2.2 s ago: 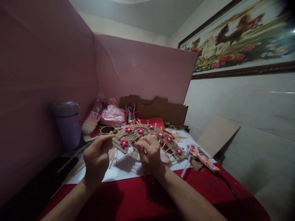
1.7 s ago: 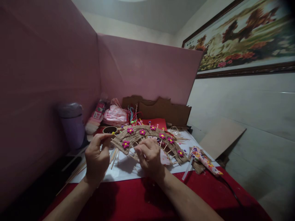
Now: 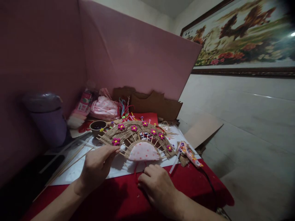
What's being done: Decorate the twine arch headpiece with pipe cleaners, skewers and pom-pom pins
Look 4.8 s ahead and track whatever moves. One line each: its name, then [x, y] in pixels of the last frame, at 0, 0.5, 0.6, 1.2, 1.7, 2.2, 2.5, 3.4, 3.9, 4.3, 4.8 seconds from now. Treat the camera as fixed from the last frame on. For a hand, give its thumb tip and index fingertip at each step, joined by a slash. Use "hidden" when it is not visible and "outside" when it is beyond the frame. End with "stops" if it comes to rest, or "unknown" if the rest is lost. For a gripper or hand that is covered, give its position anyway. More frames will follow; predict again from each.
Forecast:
right hand: [141, 181]/[143, 182] [157, 111]/[155, 123] [152, 111]/[151, 125] [144, 113]/[148, 125] [144, 112]/[144, 125] [151, 127]/[152, 127] [154, 129]/[152, 129] [148, 131]/[147, 132] [147, 131]/[147, 131] [147, 125]/[146, 125] [148, 116]/[149, 116]

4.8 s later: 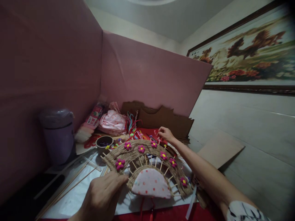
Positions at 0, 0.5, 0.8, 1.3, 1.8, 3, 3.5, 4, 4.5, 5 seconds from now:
long red pipe cleaner: hidden hidden hidden hidden hidden [146, 125] [142, 120] [136, 108] [139, 106] [149, 117]
short red pipe cleaner scrap: [159, 133] [158, 120] [156, 117] hidden hidden hidden hidden hidden hidden hidden
left hand: [123, 185]/[131, 180] [121, 184]/[131, 179] [121, 185]/[131, 181] [121, 186]/[131, 181] [120, 187]/[130, 177] [141, 124]/[142, 126] [135, 117]/[136, 120] [123, 109]/[125, 110] [123, 107]/[123, 109] [132, 122]/[130, 124]
right hand: [157, 132]/[158, 133] [161, 117]/[162, 118] [158, 116]/[157, 116] [152, 129]/[153, 127] [146, 130]/[146, 128] [151, 126]/[148, 126] [151, 126]/[150, 122] [152, 131]/[153, 129] [162, 129]/[162, 127] [169, 128]/[170, 129]

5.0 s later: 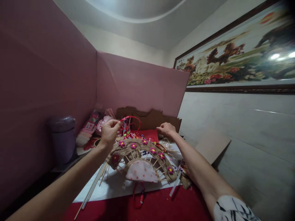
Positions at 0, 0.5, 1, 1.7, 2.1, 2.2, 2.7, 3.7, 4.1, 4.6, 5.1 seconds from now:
long red pipe cleaner: [137, 118] [140, 127] [141, 132] [147, 155] [152, 159] [150, 156] [147, 152] [156, 179] [150, 179] [149, 180] [147, 182]
left hand: [123, 123]/[122, 125] [126, 132]/[124, 135] [125, 136]/[123, 139] [133, 151]/[133, 147] [127, 147]/[126, 146] [126, 148]/[124, 148] [126, 152]/[129, 153] [135, 165]/[131, 171] [134, 166]/[137, 163] [134, 167]/[136, 170] [136, 164]/[134, 166]
right hand: [158, 128]/[159, 129] [159, 126]/[160, 124] [161, 119]/[160, 124] [140, 141]/[141, 146] [144, 143]/[147, 152] [144, 146]/[147, 154] [148, 147]/[152, 155] [141, 161]/[138, 170] [139, 159]/[141, 167] [136, 161]/[138, 165] [136, 158]/[138, 162]

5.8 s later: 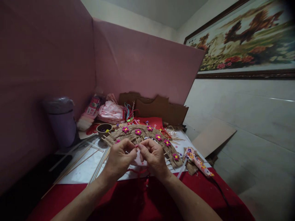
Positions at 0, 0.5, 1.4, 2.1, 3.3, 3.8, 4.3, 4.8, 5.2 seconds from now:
long red pipe cleaner: [142, 170] [141, 171] [142, 170] [142, 168] [142, 166] [143, 170] [139, 170] [137, 171] [139, 176]
left hand: [137, 149]/[135, 152] [137, 148]/[137, 149] [137, 148]/[138, 150] [138, 149]/[139, 152] [140, 147]/[137, 146] [139, 147]/[139, 144] [140, 148]/[137, 149] [137, 148]/[136, 149] [137, 148]/[137, 146]
right hand: [139, 144]/[140, 149] [141, 142]/[141, 147] [141, 141]/[141, 146] [142, 141]/[142, 145] [142, 143]/[142, 147] [143, 142]/[142, 146] [141, 147]/[140, 150] [138, 153]/[135, 153] [139, 148]/[138, 150]

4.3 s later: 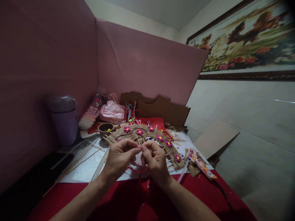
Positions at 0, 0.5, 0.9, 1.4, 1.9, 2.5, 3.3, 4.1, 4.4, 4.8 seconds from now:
long red pipe cleaner: [141, 171] [139, 172] [141, 177] [150, 187] [149, 185] [153, 184] [149, 182] [155, 182] [157, 170] [160, 171]
right hand: [142, 147]/[142, 151] [139, 153]/[137, 153] [141, 148]/[140, 151] [139, 148]/[139, 153] [137, 148]/[139, 152] [140, 146]/[140, 153] [141, 144]/[142, 150] [142, 142]/[142, 149] [170, 131]/[161, 135] [202, 151]/[199, 155]

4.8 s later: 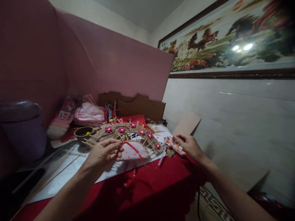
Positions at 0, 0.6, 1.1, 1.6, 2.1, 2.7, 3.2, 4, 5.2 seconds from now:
long red pipe cleaner: [142, 159] [136, 152] [138, 155] [137, 153] [137, 153] [135, 152] [135, 151] [133, 147] [127, 142]
short red pipe cleaner scrap: hidden hidden hidden [146, 120] [134, 105] hidden hidden hidden hidden
metal scissors: hidden hidden hidden hidden hidden hidden hidden [150, 118] [123, 140]
left hand: [123, 144]/[120, 144] [113, 138]/[112, 138] [117, 138]/[114, 140] [116, 139]/[112, 141] [116, 137]/[113, 141] [114, 137]/[111, 142] [114, 137]/[111, 141] [112, 136]/[110, 139] [106, 133]/[107, 136]
right hand: [174, 136]/[172, 140] [145, 165]/[142, 167] [150, 126]/[151, 126] [144, 117]/[145, 116] [133, 100]/[134, 101] [127, 91]/[129, 96] [146, 130]/[146, 129] [154, 121]/[152, 117] [129, 152]/[132, 143]

